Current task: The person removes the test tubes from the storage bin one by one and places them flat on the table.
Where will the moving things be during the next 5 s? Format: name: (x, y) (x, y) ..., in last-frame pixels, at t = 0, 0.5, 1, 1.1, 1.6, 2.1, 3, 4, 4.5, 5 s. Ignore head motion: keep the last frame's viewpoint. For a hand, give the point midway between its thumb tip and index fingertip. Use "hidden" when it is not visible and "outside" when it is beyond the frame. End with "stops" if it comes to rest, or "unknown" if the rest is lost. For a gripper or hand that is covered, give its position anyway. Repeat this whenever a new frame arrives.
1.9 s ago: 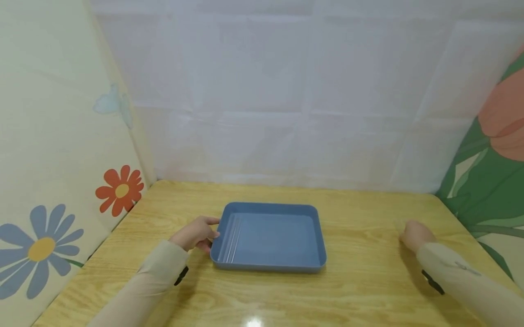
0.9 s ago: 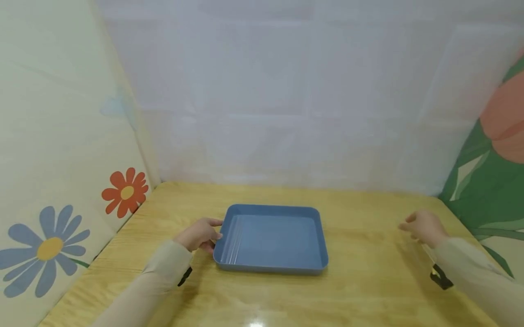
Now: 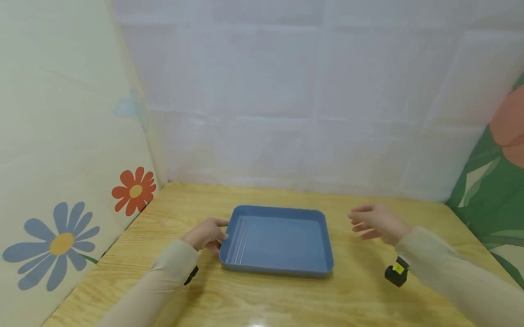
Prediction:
clear glass test tube: (242, 243) (242, 243) (242, 243) (242, 243) (242, 243) (242, 243) (242, 243) (249, 243) (257, 242) (264, 231)
right hand: (341, 215) (306, 217) (282, 219) (277, 220) (257, 225) (244, 231) (240, 228) (240, 231) (244, 228) (251, 221)

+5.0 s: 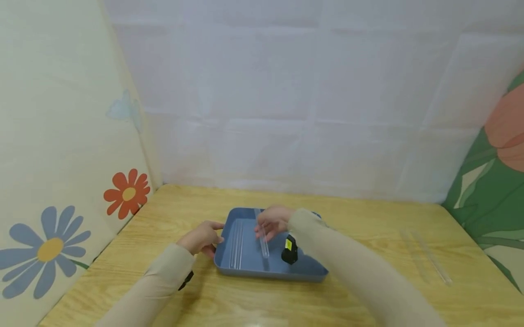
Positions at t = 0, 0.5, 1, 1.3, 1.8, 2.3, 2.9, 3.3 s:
clear glass test tube: (262, 234) (273, 230) (282, 226) (288, 226) (293, 226) (301, 225) (311, 225) (319, 222)
right hand: (248, 224) (258, 214) (268, 212) (272, 212) (279, 212) (286, 210) (296, 209) (305, 207)

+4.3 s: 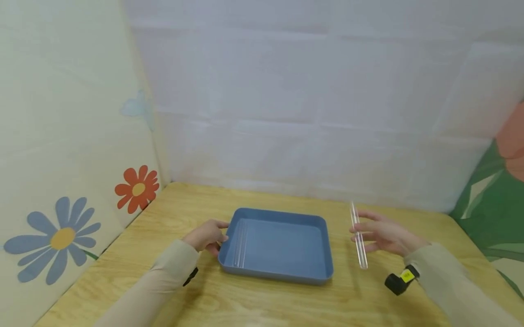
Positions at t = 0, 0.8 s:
clear glass test tube: (359, 235) (382, 242)
right hand: (343, 221) (367, 227)

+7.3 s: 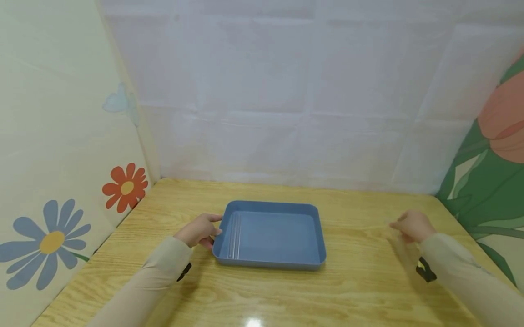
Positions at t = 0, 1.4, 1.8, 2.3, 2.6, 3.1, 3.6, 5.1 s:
right hand: (387, 225) (367, 207) (360, 206) (350, 205) (342, 204) (328, 203) (311, 207) (259, 228)

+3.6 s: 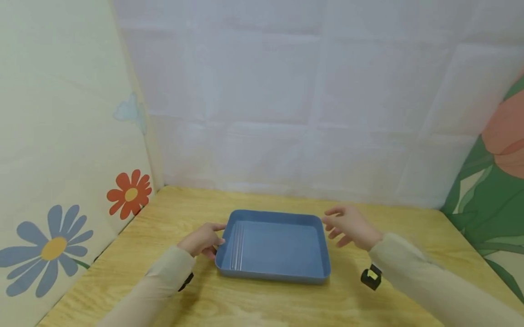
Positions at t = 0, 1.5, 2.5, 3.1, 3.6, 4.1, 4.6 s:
clear glass test tube: (240, 247) (240, 247) (240, 247) (240, 247) (242, 246) (246, 247) (253, 246)
right hand: (314, 217) (261, 237) (245, 235) (237, 240) (236, 238) (237, 240) (238, 244)

